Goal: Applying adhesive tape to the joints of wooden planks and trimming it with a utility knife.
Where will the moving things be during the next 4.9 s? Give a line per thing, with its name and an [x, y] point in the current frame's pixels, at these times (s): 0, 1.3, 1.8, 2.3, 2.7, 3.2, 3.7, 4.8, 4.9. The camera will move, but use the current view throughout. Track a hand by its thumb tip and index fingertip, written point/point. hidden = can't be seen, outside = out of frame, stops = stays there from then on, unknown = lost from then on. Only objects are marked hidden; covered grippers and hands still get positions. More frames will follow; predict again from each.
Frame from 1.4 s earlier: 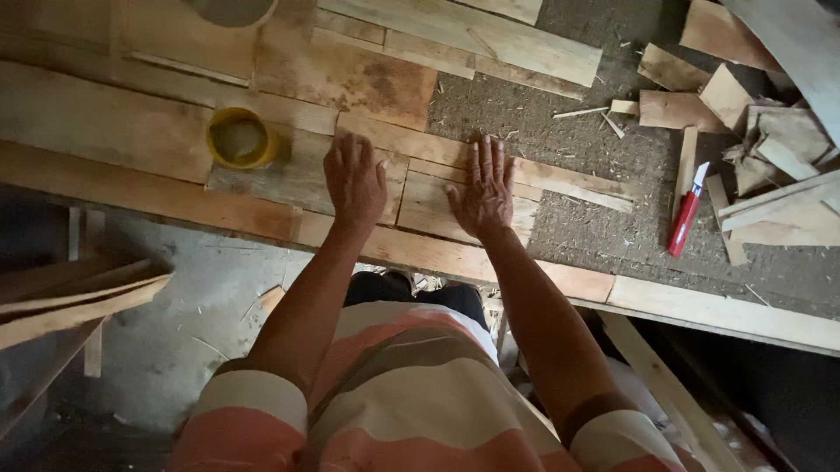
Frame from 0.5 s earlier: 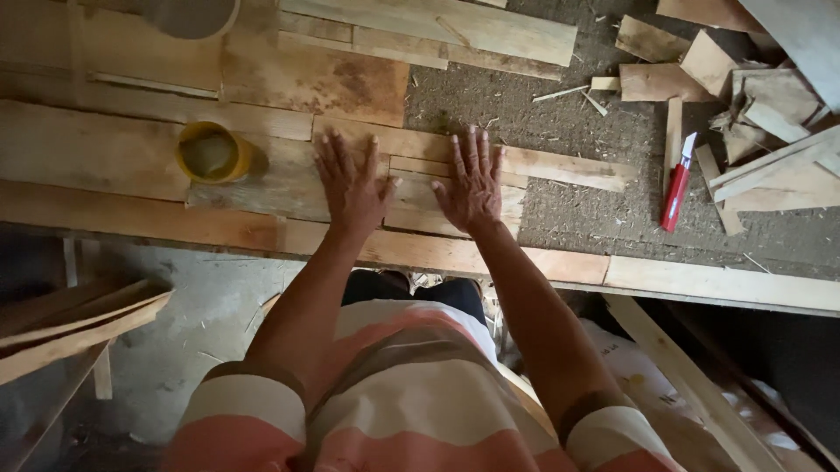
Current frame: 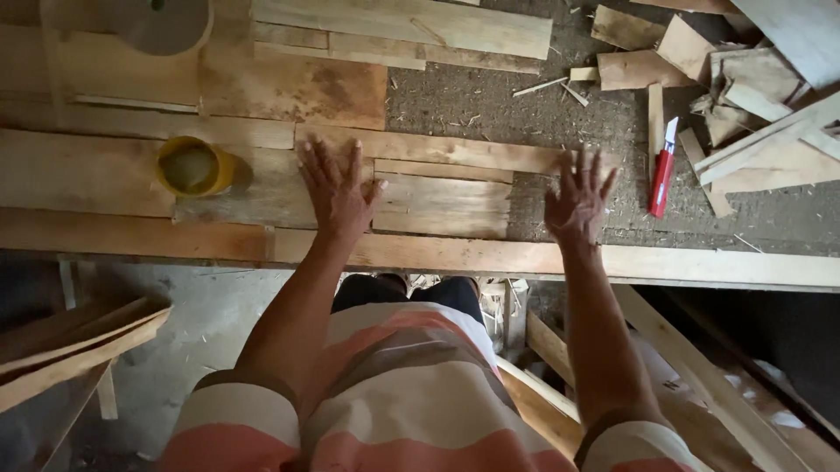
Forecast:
left hand: [386, 183]/[356, 138] [382, 182]/[354, 139] [380, 181]/[336, 142] [390, 230]/[374, 193] [393, 236]/[382, 205] [384, 209]/[377, 186] [386, 207]/[368, 168] [358, 221]/[353, 201] [366, 236]/[364, 216]
right hand: [544, 181]/[565, 148] [541, 193]/[585, 171] [528, 237]/[567, 213] [512, 232]/[523, 209] [511, 229]/[513, 204] [510, 216]/[518, 195] [514, 203]/[517, 187] [519, 215]/[533, 197] [520, 218]/[531, 202]

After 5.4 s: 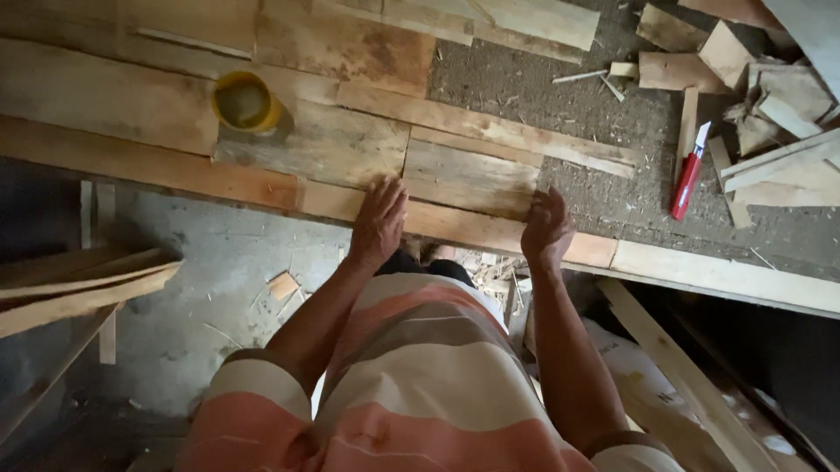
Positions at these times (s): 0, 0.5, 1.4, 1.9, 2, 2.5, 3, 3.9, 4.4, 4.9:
red utility knife: [689, 176] [689, 176] [689, 176] [689, 176] [689, 176] [689, 176] [680, 152] [590, 173] [313, 86] [163, 17]
strip of brown paper tape: hidden hidden hidden hidden hidden hidden hidden outside outside [123, 10]
left hand: [404, 214]/[403, 190] [405, 215]/[404, 191] [402, 215]/[402, 191] [382, 216]/[373, 192] [385, 224]/[375, 200] [353, 262]/[335, 245] [299, 280]/[284, 274] [106, 17]/[103, 8] outside outside
right hand: [541, 205]/[548, 188] [540, 210]/[544, 191] [538, 211]/[542, 194] [562, 211]/[571, 191] [570, 215]/[582, 195] [659, 207]/[694, 192] [671, 171]/[680, 174] [570, 188]/[576, 180] [320, 131]/[323, 96] [192, 38]/[182, 18]

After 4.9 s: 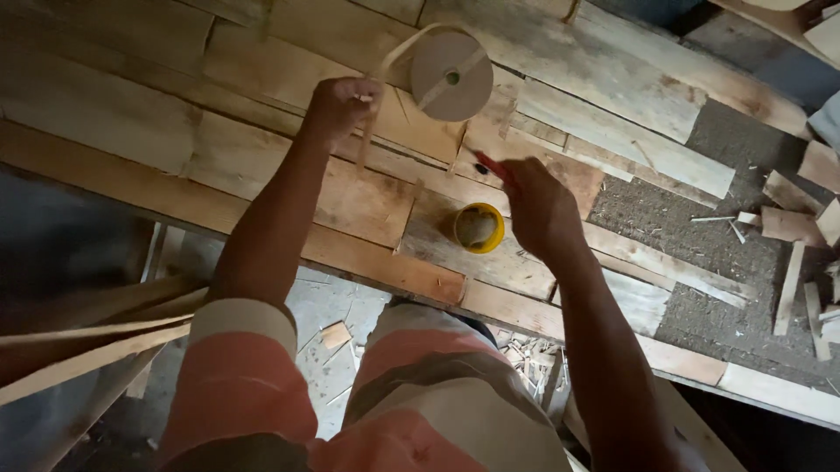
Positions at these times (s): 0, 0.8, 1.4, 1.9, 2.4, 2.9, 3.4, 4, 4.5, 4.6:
red utility knife: [493, 167] [446, 144] [509, 143] [534, 149] [542, 152] stops
strip of brown paper tape: [371, 118] [407, 146] [384, 165] [421, 245] [492, 254] [572, 239] [491, 236] [477, 216] [518, 239] [524, 230]
left hand: [377, 103]/[380, 91] [409, 136]/[416, 120] [393, 136]/[387, 94] [395, 224]/[391, 220] [470, 242]/[464, 228] [570, 235]/[586, 226] [473, 234]/[468, 209] [489, 216]/[455, 207] stops
right hand: [506, 184]/[498, 165] [475, 169]/[459, 145] [520, 164]/[513, 152] [550, 164]/[553, 165] [554, 223]/[539, 222] [578, 248]/[572, 246] [522, 237]/[524, 226] [510, 228]/[518, 218] [554, 259]/[564, 254] [565, 259]/[581, 256]

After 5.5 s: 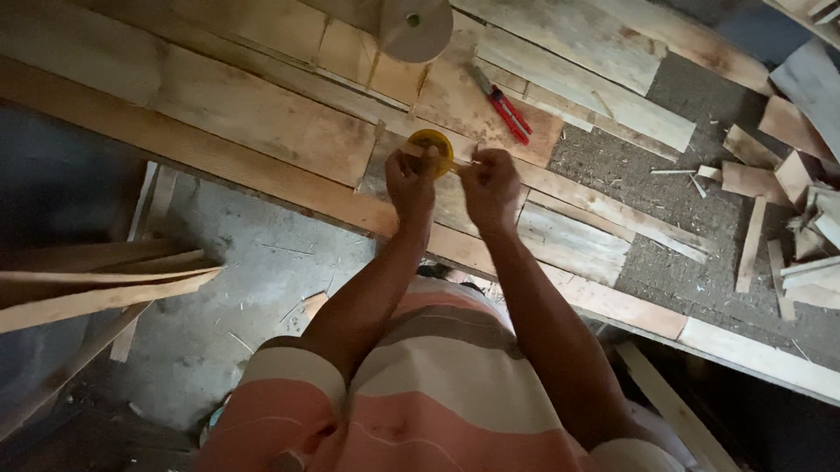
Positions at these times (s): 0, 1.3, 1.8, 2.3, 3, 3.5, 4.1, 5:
strip of brown paper tape: [436, 159] [415, 152] [396, 153] [394, 133] [397, 152] [394, 201] [483, 222] [534, 246]
left hand: [433, 149]/[408, 146] [400, 154]/[384, 143] [379, 153]/[360, 148] [369, 137]/[355, 128] [374, 161]/[354, 150] [385, 194]/[370, 165] [482, 233]/[483, 179] [538, 248]/[536, 243]
right hand: [467, 167]/[479, 159] [431, 192]/[439, 142] [418, 195]/[418, 140] [410, 186]/[448, 138] [420, 192]/[428, 135] [425, 201]/[439, 153] [491, 228]/[487, 217] [587, 228]/[589, 218]

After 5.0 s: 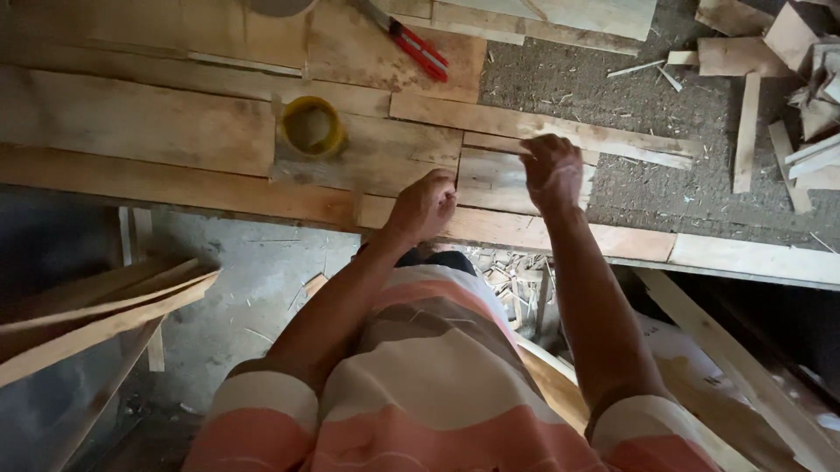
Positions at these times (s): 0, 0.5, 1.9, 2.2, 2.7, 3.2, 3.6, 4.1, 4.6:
strip of brown paper tape: [449, 197] [443, 188] [475, 146] [477, 152] [472, 141] stops
left hand: [454, 199]/[451, 193] [453, 190]/[442, 177] [475, 145]/[473, 151] [473, 144]/[469, 137] [471, 147]/[471, 155] [469, 167]/[460, 166] [473, 169]/[462, 168] [471, 161]/[463, 171] [463, 152]/[468, 169]
right hand: [520, 159]/[522, 147] [578, 156]/[582, 146] [482, 131]/[481, 128] [484, 125]/[482, 127] [482, 115]/[476, 115] stops

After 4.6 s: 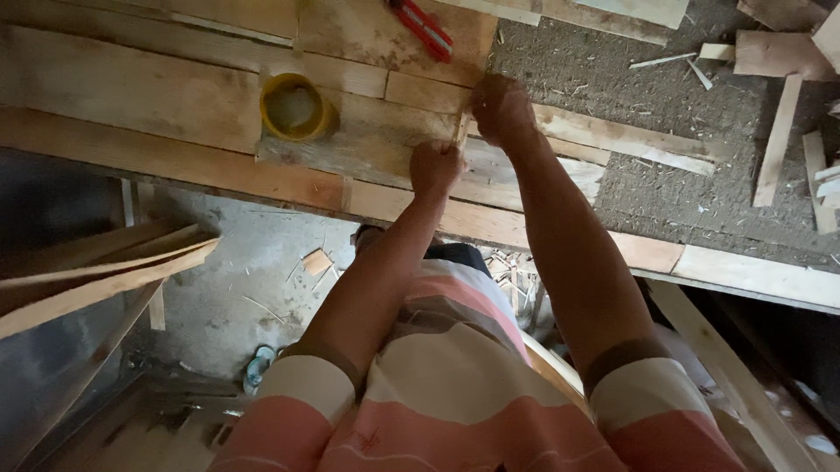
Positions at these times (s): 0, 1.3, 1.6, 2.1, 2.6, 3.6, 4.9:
red utility knife: [420, 28] [420, 28] [420, 28] [420, 28] [420, 28] outside [488, 142]
right hand: [477, 101]/[478, 100] [482, 90]/[484, 93] [466, 113]/[477, 101] [460, 132]/[475, 101] [468, 132]/[475, 104] [412, 27]/[424, 1] [513, 157]/[507, 135]

